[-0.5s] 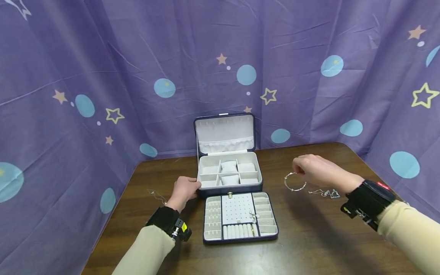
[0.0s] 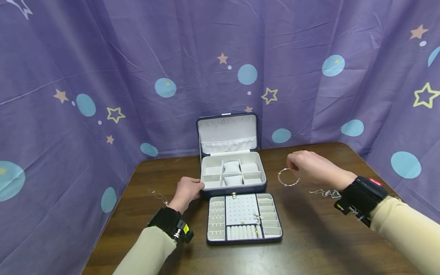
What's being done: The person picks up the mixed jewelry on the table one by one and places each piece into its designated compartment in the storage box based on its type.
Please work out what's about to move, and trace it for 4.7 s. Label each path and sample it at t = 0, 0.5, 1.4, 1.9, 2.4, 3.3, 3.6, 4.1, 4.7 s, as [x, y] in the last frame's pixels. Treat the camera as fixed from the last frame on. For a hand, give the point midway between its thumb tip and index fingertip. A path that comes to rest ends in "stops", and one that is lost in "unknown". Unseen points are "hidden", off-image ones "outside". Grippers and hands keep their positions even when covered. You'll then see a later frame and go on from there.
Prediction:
silver bangle bracelet: [289, 177] [282, 172] [270, 168] [268, 168] [266, 171] [259, 177] hidden hidden hidden
navy jewelry tray with white compartments: [244, 218] [249, 221] stops
right hand: [293, 169] [285, 164] [269, 161] [265, 160] [261, 162] [253, 174] [255, 176] stops

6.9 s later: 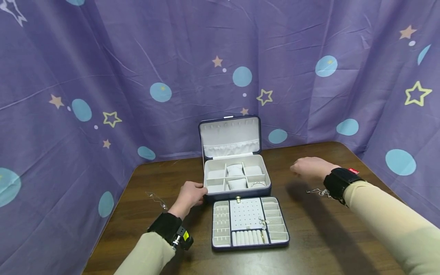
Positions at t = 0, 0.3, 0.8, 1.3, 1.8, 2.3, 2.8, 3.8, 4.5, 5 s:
silver chain necklace with triangle pendant: [320, 192] [320, 192] [320, 192] [310, 191] [311, 191] [310, 191] [310, 191] [302, 184] [295, 178] [289, 175]
right hand: [296, 178] [304, 180] [311, 189] [313, 192] [312, 190] [312, 192] [312, 192] [303, 176] [295, 168] [289, 165]

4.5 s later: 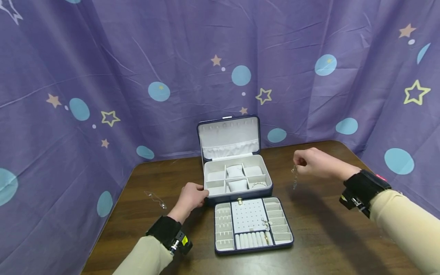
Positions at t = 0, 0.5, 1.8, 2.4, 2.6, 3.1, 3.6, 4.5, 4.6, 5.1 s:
silver chain necklace with triangle pendant: [294, 177] [288, 174] [267, 175] [263, 177] [261, 178] [260, 178] [257, 179] [250, 182] stops
left hand: [201, 192] [200, 189] [248, 167] [255, 170] [254, 169] [249, 166] stops
right hand: [295, 168] [289, 164] [266, 164] [260, 166] [259, 167] [259, 169] [256, 170] [249, 176] stops

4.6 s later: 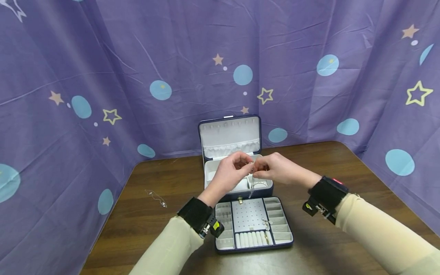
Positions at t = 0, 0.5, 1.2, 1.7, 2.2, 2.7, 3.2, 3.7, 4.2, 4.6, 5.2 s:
left hand: [249, 164] [248, 164] [247, 163] [246, 163] [245, 163] [244, 163] [244, 165] [243, 162] [241, 162] [240, 159] [238, 160]
right hand: [249, 176] [251, 175] [250, 169] [247, 165] [245, 166] [243, 165] [243, 167] [241, 165] [240, 164] [240, 163] [242, 160]

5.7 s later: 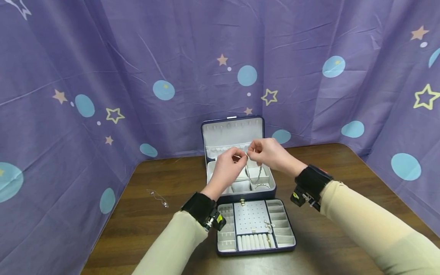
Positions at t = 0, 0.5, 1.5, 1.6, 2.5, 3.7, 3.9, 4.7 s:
silver chain necklace with triangle pendant: [254, 175] [250, 167] [248, 155] [248, 155] [247, 151] [247, 146] [247, 145] [248, 140]
left hand: [240, 157] [237, 150] [237, 142] [236, 141] [234, 140] [235, 134] [234, 133] [233, 131]
right hand: [245, 156] [242, 149] [244, 139] [244, 139] [243, 136] [245, 133] stops

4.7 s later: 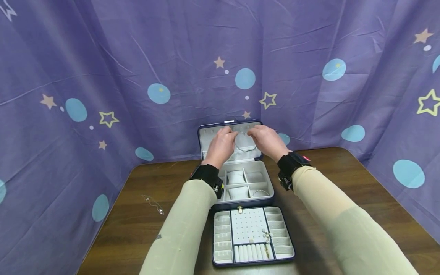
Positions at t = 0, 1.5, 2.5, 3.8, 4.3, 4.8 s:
left hand: [231, 136] [229, 135] [228, 133] [230, 142] [231, 142] [225, 149]
right hand: [244, 135] [243, 134] [240, 130] [241, 145] stops

